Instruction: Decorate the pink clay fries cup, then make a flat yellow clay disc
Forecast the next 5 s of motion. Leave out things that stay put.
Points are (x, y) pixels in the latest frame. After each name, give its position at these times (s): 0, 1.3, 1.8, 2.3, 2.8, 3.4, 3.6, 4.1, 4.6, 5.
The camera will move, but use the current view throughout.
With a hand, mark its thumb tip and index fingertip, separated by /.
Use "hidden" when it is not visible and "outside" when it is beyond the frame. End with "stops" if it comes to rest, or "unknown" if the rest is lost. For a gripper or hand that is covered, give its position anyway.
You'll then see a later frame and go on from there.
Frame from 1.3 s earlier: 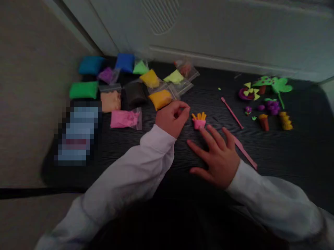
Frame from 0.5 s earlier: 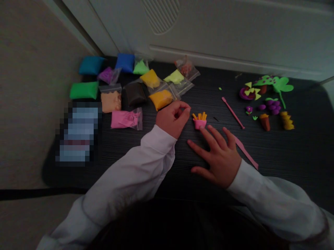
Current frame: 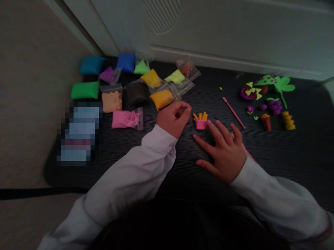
thin black clay strip: hidden (193, 140) (191, 141) (188, 142) (187, 142) hidden hidden hidden hidden (185, 144)
right hand: (194, 168)/(192, 141) (192, 168)/(192, 140) (197, 161)/(194, 137) (192, 169)/(188, 144) (190, 172)/(187, 144) (194, 169)/(192, 139) (195, 164)/(193, 136) (187, 172)/(183, 142) (190, 168)/(188, 139) (189, 174)/(187, 143)

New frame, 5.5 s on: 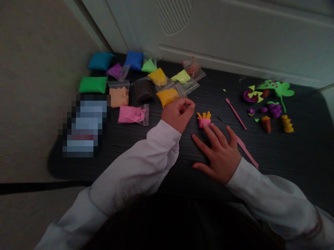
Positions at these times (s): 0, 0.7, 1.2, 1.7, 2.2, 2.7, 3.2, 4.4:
thin black clay strip: (190, 143) (193, 145) (193, 145) (196, 145) stops
left hand: (194, 106)/(194, 108) (194, 106)/(194, 108) (195, 106)/(195, 108) (195, 106)/(195, 107) (195, 145)/(195, 139) (193, 149)/(194, 145) stops
right hand: (192, 169)/(192, 139) (211, 151)/(208, 133) (196, 152)/(197, 146) (200, 147)/(198, 145) (201, 150)/(198, 147) (200, 151)/(197, 147) (201, 149)/(198, 146) (201, 148)/(199, 145)

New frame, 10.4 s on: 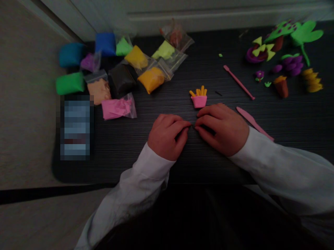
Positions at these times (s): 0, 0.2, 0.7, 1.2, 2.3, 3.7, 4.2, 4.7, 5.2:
left hand: (187, 131)/(191, 124) (187, 131)/(189, 126) (187, 130)/(189, 127) (189, 131)/(190, 126) (189, 131)/(191, 127) (188, 130)/(191, 126) (189, 131)/(191, 125) (172, 124)/(178, 119) (173, 123)/(180, 119)
right hand: (199, 129)/(196, 125) (200, 131)/(196, 126) (196, 129)/(191, 123) (199, 129)/(193, 123) (197, 136)/(194, 126) (207, 129)/(204, 123) (205, 129)/(205, 127) (201, 149)/(190, 125) (200, 153)/(190, 128)

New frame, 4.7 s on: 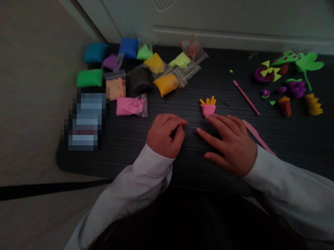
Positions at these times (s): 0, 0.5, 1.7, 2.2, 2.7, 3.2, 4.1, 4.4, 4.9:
thin black clay strip: (198, 131) (196, 132) (190, 138) (196, 128) (198, 134) (198, 136) (198, 132) (199, 130) (198, 133)
left hand: (181, 127)/(187, 124) (183, 127)/(189, 123) (183, 126)/(189, 124) (183, 127)/(189, 124) (192, 133)/(194, 127) (191, 132)/(193, 129) (189, 129)/(190, 127) stops
right hand: (206, 155)/(198, 131) (204, 159)/(197, 134) (201, 162)/(193, 136) (202, 158)/(198, 127) (207, 139)/(205, 135) (209, 141)/(208, 139) (206, 164)/(200, 135) stops

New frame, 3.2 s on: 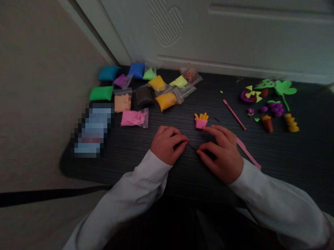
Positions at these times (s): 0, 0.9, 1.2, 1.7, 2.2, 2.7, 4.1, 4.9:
thin black clay strip: (192, 147) (192, 143) (193, 142) (191, 144) (193, 139) (188, 145) hidden (189, 142)
right hand: (201, 152)/(201, 150) (198, 173)/(194, 146) (197, 174)/(194, 146) (196, 173)/(193, 146) (198, 163)/(194, 139) (194, 169)/(191, 144) unknown

